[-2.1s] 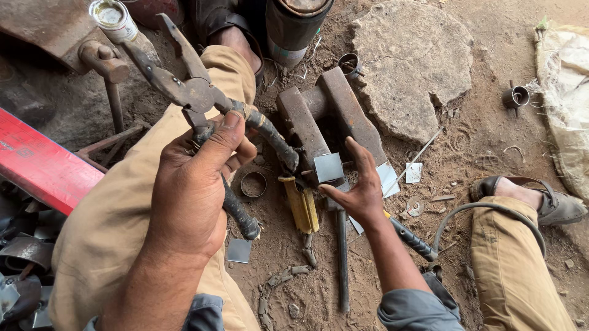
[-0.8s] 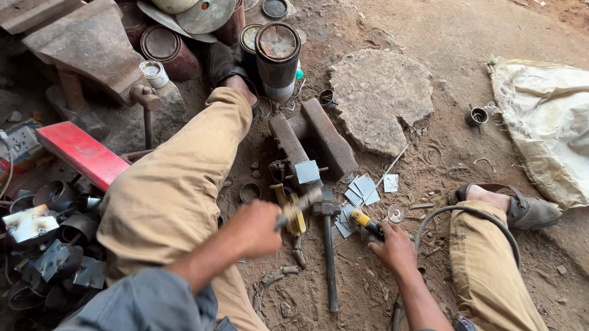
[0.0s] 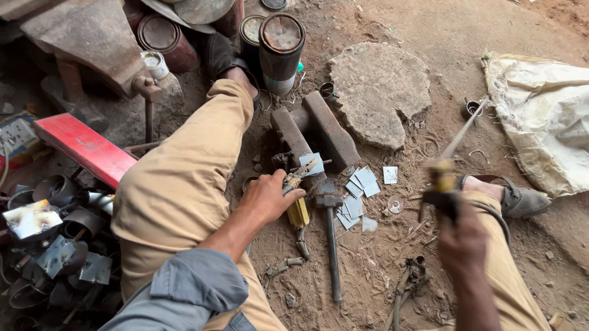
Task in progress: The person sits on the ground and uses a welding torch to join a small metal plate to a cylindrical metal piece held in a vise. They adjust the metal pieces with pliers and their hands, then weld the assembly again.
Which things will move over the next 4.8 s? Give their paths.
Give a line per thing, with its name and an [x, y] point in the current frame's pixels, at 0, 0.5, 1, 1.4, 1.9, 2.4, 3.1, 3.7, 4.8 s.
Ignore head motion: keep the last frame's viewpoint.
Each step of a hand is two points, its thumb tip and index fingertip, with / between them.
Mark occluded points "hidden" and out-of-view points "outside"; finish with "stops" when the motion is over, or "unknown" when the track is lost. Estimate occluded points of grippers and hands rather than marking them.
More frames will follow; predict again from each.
yellow and black welding electrode holder: [444, 191] [518, 234] [451, 245] [422, 244] [424, 247] [425, 244] stops
left hand: [303, 192]/[281, 182] [303, 193]/[284, 185] [298, 192]/[287, 194] [297, 194]/[284, 192] stops
right hand: [443, 212]/[449, 196] [474, 242]/[501, 232] [426, 265]/[433, 249] [397, 267]/[409, 266] [397, 268]/[408, 264] [400, 265]/[409, 264] stops

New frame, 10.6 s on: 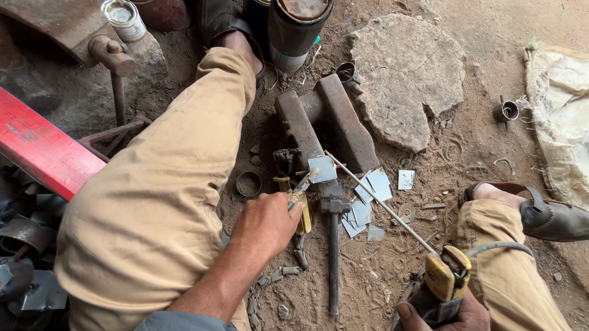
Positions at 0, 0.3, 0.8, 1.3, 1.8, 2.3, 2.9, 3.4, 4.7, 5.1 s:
yellow and black welding electrode holder: [443, 289] [434, 283] [444, 281] [437, 276] [454, 285] [442, 283] [438, 279] [455, 289] [460, 290] [452, 292]
left hand: [302, 207]/[285, 221] [303, 207]/[286, 220] [302, 209]/[286, 222] [307, 205]/[285, 215] stops
right hand: [404, 305]/[426, 279] [397, 300]/[421, 269] [405, 299]/[424, 277] [401, 297]/[420, 269] [412, 299]/[429, 290] [403, 299]/[425, 277] [398, 296]/[419, 267] [412, 299]/[430, 288] [414, 300]/[433, 282] [406, 305]/[427, 290]

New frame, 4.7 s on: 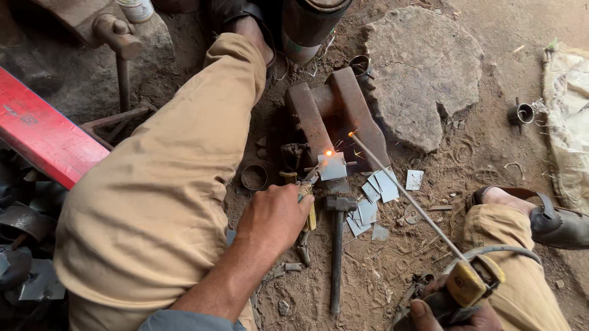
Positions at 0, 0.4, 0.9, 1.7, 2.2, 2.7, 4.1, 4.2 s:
yellow and black welding electrode holder: [464, 294] [454, 295] [431, 317] [420, 315] [427, 318] [423, 321] [420, 314] [427, 319]
left hand: [312, 198]/[294, 206] [314, 202]/[293, 208] [307, 210]/[287, 212] stops
right hand: [416, 301]/[436, 285] [407, 306]/[429, 292] [391, 315]/[414, 296] [383, 321]/[409, 295] [387, 319]/[411, 298] [388, 326]/[411, 302] [390, 321]/[412, 297] [394, 319]/[418, 298]

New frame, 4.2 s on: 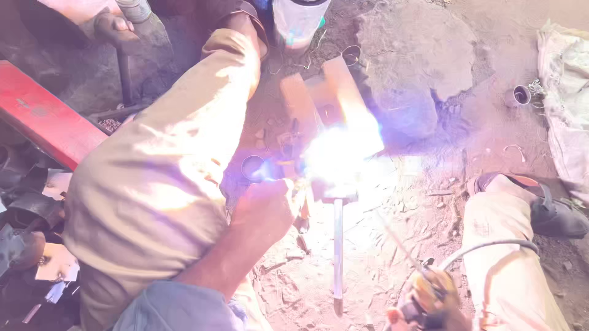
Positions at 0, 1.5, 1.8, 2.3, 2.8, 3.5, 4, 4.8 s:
yellow and black welding electrode holder: [431, 303] [452, 306] [444, 304] [417, 294] [422, 296] [416, 297] [410, 293] [411, 295]
left hand: [306, 195]/[287, 199] [308, 199]/[290, 204] [309, 199]/[290, 209] [312, 200]/[292, 208] stops
right hand: [398, 305]/[421, 283] [404, 309]/[426, 289] [399, 310]/[422, 283] [388, 300]/[412, 264] [393, 295]/[414, 267] [398, 297]/[411, 268] [381, 292]/[407, 260] [384, 295]/[409, 265]

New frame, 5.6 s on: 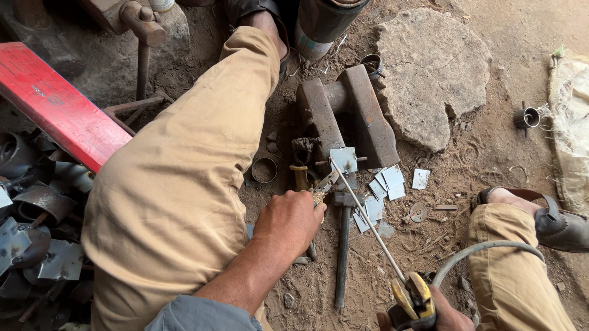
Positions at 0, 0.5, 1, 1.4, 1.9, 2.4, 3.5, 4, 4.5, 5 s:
metal pliers with wrapped handles: [318, 195] [318, 195] [318, 194] [318, 194] [319, 194] [319, 195] [317, 194] [307, 197] [304, 189] [313, 223]
yellow and black welding electrode holder: [413, 310] [413, 309] [411, 306] [412, 305] [432, 310] [425, 303] [461, 310] [453, 288] [410, 245] [372, 248]
left hand: [322, 209]/[303, 215] [324, 207]/[303, 215] [324, 209]/[303, 212] [319, 209]/[305, 212] [324, 209]/[304, 217] [324, 209]/[304, 217] [323, 210]/[303, 216] [304, 221]/[291, 209] [295, 210]/[299, 208] [311, 243]/[316, 238]
right hand: [381, 308]/[411, 275] [384, 308]/[414, 275] [379, 305]/[409, 273] [385, 306]/[412, 275] [397, 309]/[422, 287] [390, 309]/[414, 280] [415, 306]/[436, 302] [413, 288]/[430, 285] [385, 246]/[398, 245] [364, 256]/[378, 240]

